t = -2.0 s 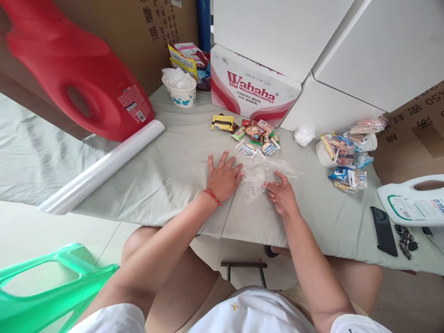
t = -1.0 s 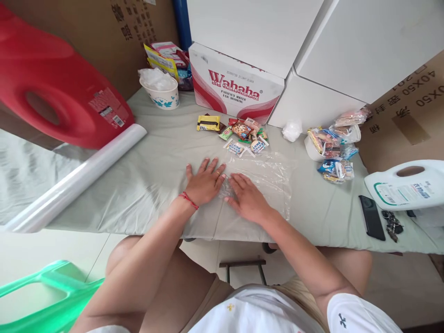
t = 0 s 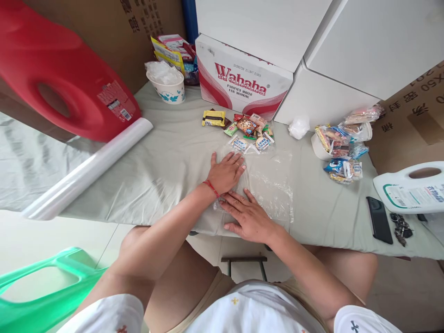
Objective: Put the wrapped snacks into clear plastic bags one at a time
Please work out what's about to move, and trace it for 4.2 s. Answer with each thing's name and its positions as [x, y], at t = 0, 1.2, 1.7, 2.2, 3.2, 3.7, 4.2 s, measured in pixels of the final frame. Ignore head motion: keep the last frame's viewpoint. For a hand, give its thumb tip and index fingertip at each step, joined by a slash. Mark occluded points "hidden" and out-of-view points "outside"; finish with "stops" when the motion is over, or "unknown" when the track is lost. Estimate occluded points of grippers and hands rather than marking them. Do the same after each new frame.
white paper cup with blue pattern: [169, 88] [161, 83] [251, 124] [290, 124] stops
crumpled white plastic wad: [164, 72] [156, 71] [257, 107] [295, 114] [297, 119] stops
red snack bowl: [190, 77] [190, 77] [190, 77] [190, 77] [172, 67] [159, 83] [163, 110]
bunch of assorted wrapped snacks: [177, 54] [177, 54] [177, 54] [177, 54] [173, 51] [161, 70] [170, 97]
left hand: [244, 166]/[246, 159] [244, 176]/[242, 163] stops
right hand: [224, 227]/[218, 203] [171, 81]/[173, 85] [267, 134]/[268, 135] [297, 129]/[293, 128] [184, 90]/[180, 72] [167, 93]/[177, 91] [189, 130]/[190, 130]

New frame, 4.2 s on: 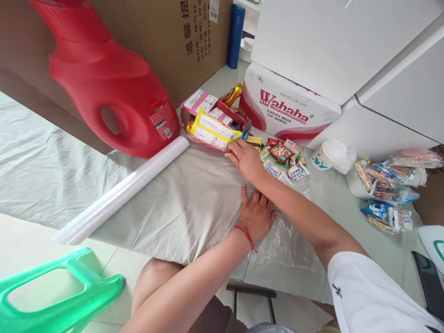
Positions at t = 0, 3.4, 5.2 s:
bunch of assorted wrapped snacks: [215, 120] [274, 145] [274, 145]
right hand: [226, 153]/[226, 152] [426, 215]/[417, 202] [392, 172]/[382, 168]

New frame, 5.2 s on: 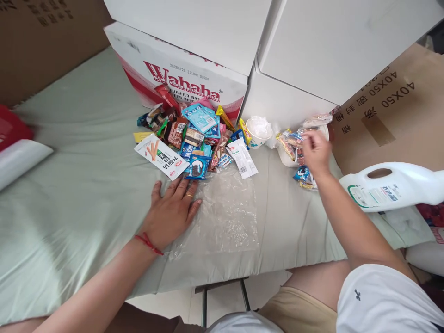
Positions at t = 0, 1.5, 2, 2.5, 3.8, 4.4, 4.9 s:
white paper cup with blue pattern: [257, 134] hidden [277, 157] [367, 122] hidden hidden hidden
slim white snack packet with barcode: [242, 158] [242, 158] [242, 158] [242, 158] [242, 158] [257, 161] [213, 208]
left hand: [199, 200]/[198, 183] [199, 200]/[199, 184] [199, 200]/[200, 183] [199, 200]/[201, 183] [196, 203]/[195, 183] [197, 208]/[195, 186] [192, 207]/[195, 186]

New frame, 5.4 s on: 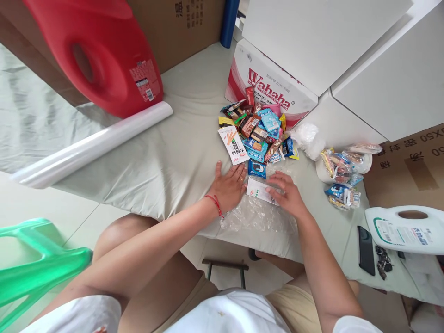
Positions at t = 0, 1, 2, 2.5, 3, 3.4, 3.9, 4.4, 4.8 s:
clear plastic film sheet: [257, 208] [257, 208] [257, 208] [257, 208] [257, 208] [255, 203] [257, 189] [260, 184] [260, 183]
white snack packet with biscuit stick picture: [233, 145] [233, 145] [259, 188] [259, 191] [265, 188] [266, 188] [261, 184] stops
left hand: [246, 183]/[249, 170] [245, 185]/[249, 173] [244, 184]/[248, 171] [243, 184]/[246, 170] [249, 186]/[250, 170] [250, 191]/[254, 186] [250, 191]/[254, 183] [249, 187]/[246, 192] [238, 177]/[233, 187]
right hand: [265, 188]/[263, 179] [253, 138]/[258, 129] [260, 202]/[260, 181] [262, 198]/[255, 185] [273, 229]/[273, 213] [284, 216]/[279, 213] [270, 171]/[268, 173] [274, 172]/[269, 175] [281, 197]/[279, 170]

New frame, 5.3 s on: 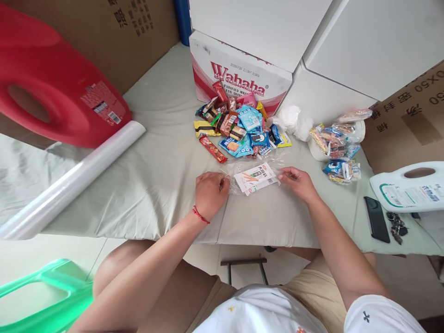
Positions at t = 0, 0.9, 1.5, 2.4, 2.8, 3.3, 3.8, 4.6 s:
left hand: [227, 178]/[225, 189] [233, 182]/[250, 170] [235, 181]/[249, 169] [234, 180]/[248, 173] [228, 182]/[243, 175] [242, 179]/[239, 152] [221, 173]/[219, 175] [215, 163]/[205, 170]
right hand: [280, 176]/[281, 171] [280, 158]/[280, 156] [245, 161]/[247, 159] [250, 167]/[250, 167] [257, 185]/[243, 181] [260, 187]/[246, 186] [259, 191]/[245, 186] [259, 192]/[248, 183]

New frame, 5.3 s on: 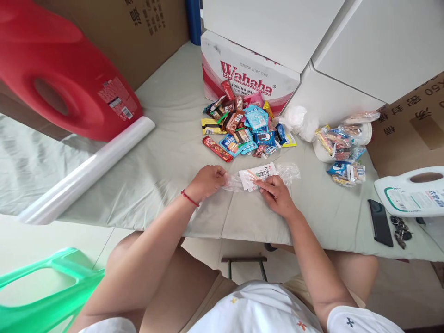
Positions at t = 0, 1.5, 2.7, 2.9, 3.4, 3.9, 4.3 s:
clear plastic film sheet: [258, 177] [258, 176] [268, 175] stops
left hand: [229, 182]/[229, 180] [226, 180]/[222, 185] [253, 171]/[252, 179] [251, 176]/[257, 180] [251, 177]/[256, 175] [257, 181]/[261, 172] [257, 183]/[263, 173]
right hand: [263, 190]/[253, 181] [263, 190]/[254, 183] [257, 194]/[251, 181] [262, 190]/[260, 172] [264, 189]/[262, 171] [279, 182]/[275, 170] [286, 165]/[285, 173]

